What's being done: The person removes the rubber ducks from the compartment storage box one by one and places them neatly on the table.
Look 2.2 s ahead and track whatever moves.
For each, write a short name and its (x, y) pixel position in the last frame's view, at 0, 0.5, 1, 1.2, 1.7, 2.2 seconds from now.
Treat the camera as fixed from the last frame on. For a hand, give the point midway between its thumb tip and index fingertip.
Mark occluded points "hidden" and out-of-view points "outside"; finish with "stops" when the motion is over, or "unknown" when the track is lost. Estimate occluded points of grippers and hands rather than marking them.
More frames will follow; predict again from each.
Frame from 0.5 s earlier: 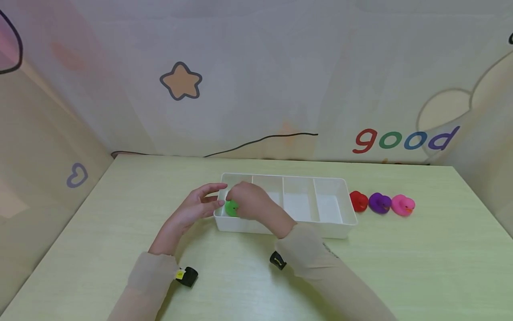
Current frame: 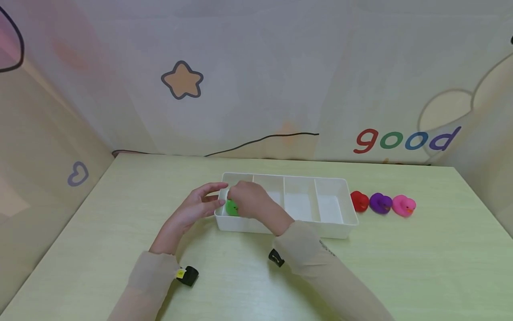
green rubber duck: (232, 208) (236, 196) (256, 190) (267, 188) (295, 190) (321, 186)
right hand: (241, 204) (243, 194) (262, 189) (272, 188) (298, 188) (321, 185)

